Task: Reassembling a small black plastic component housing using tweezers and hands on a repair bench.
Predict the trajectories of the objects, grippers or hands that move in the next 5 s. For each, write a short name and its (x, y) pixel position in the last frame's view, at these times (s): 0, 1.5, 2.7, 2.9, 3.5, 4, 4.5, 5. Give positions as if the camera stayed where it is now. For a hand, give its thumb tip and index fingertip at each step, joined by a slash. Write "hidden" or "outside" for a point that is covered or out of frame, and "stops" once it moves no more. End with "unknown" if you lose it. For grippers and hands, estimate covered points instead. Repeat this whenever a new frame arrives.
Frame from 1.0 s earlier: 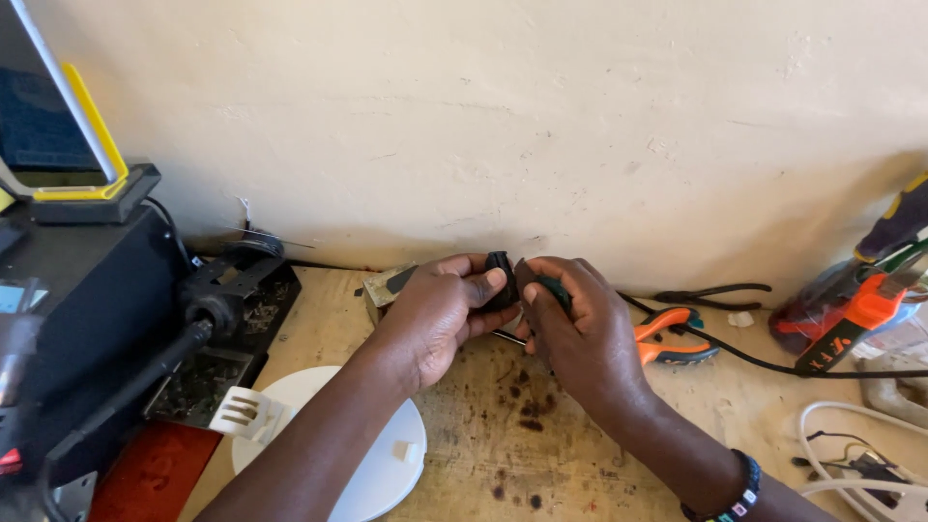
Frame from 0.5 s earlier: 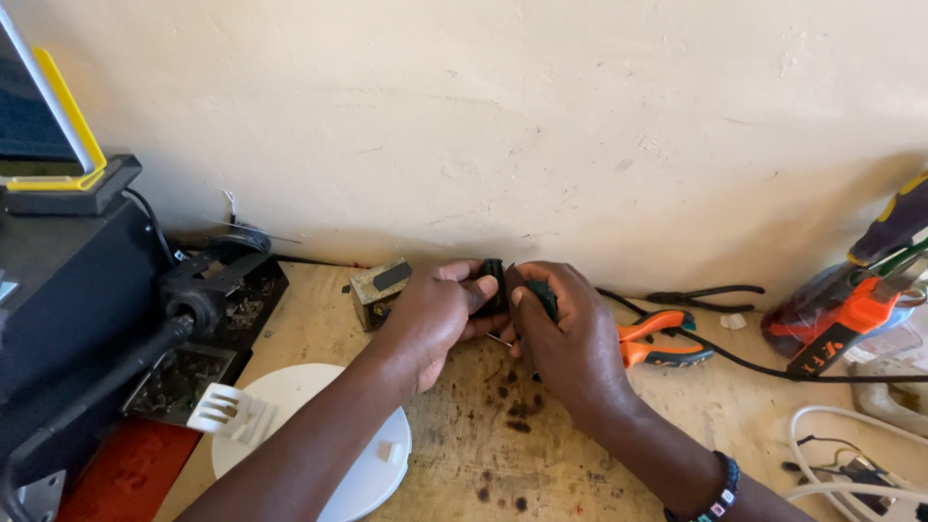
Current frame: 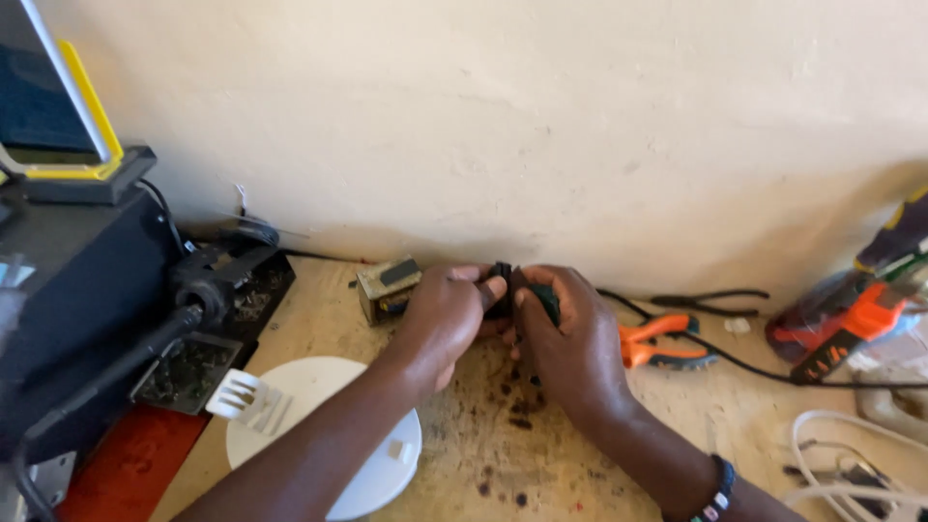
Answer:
left hand: (510, 275)/(495, 268) (500, 322)/(512, 275) (511, 313)/(509, 274) (518, 319)/(511, 275) (524, 323)/(514, 276) stops

